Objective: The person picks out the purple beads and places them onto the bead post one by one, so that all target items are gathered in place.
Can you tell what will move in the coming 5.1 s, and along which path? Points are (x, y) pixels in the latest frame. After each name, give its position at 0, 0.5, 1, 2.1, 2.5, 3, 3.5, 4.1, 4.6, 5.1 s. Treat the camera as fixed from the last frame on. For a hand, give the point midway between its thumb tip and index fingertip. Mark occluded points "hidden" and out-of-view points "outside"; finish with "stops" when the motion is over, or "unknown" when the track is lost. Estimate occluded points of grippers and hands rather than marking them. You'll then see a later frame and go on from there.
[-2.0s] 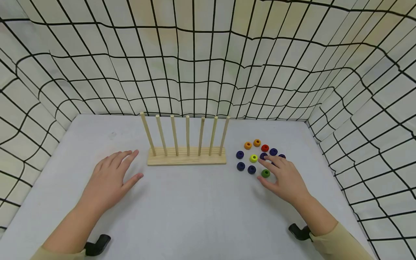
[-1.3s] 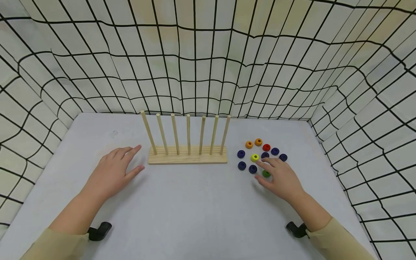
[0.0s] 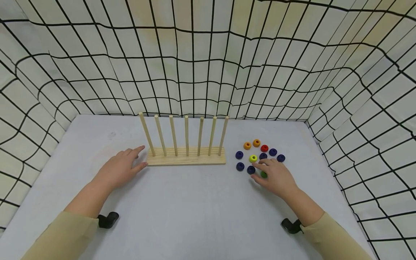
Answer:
purple bead: (251, 170) (251, 170) (251, 170) (251, 169) (250, 169) (251, 170) (251, 168) (250, 165) (249, 161) (247, 154)
right hand: (243, 171) (243, 170) (241, 170) (242, 170) (243, 171) (243, 171) (243, 170) (241, 166) (241, 162) (240, 156)

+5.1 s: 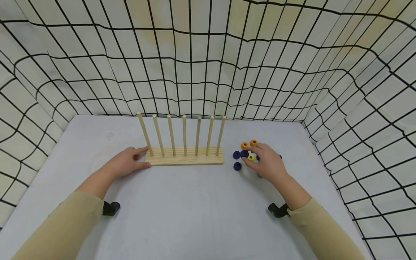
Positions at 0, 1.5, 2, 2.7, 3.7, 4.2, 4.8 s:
purple bead: (244, 154) (236, 135) (237, 126) (233, 117) (227, 118) (227, 120) (226, 123)
right hand: (237, 155) (227, 135) (226, 126) (221, 117) (215, 118) (215, 120) (215, 123)

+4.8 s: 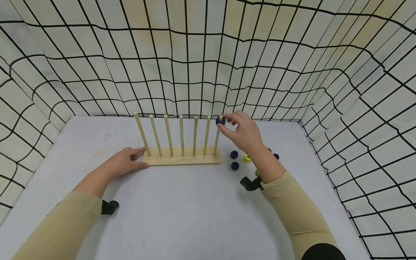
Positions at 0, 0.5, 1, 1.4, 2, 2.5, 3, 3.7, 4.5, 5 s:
purple bead: (220, 121) (219, 124) (215, 151) stops
right hand: (212, 122) (212, 125) (213, 126) (216, 125) (223, 127) (231, 136) (233, 147) (227, 159) (226, 166) (226, 166)

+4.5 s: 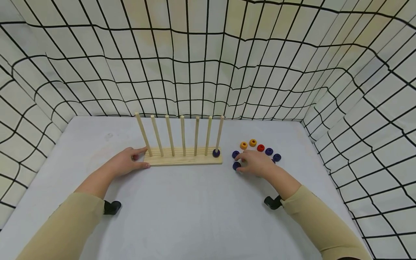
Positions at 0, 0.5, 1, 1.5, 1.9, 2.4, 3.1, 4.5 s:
purple bead: (237, 166) (237, 165) (237, 165) (236, 161) (236, 156) (236, 153) (236, 151) (233, 138)
right hand: (227, 166) (227, 167) (227, 166) (227, 162) (227, 159) (227, 156) (227, 151) (225, 139)

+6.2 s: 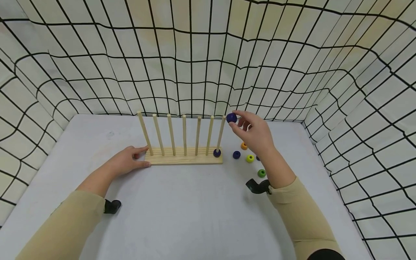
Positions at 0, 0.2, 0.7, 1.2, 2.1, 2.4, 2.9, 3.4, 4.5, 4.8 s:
purple bead: (231, 118) (229, 116) (226, 116) (224, 116) (224, 118) (224, 118) (218, 150) stops
right hand: (223, 118) (221, 117) (218, 116) (215, 116) (215, 118) (215, 118) (218, 117) (222, 118) (238, 129) (242, 133)

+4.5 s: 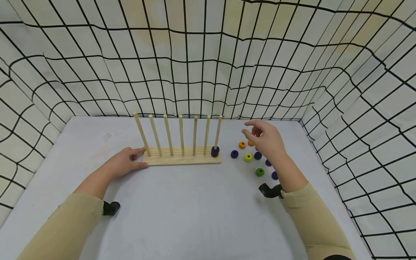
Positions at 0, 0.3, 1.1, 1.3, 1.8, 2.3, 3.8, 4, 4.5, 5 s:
purple bead: (275, 176) (275, 176) (275, 176) (275, 176) (275, 176) (275, 176) (276, 172) (274, 169) (269, 163) (263, 157)
right hand: (235, 128) (239, 132) (250, 148) (253, 152) (260, 163) (264, 171) (267, 173) (265, 170) (261, 166) (255, 160)

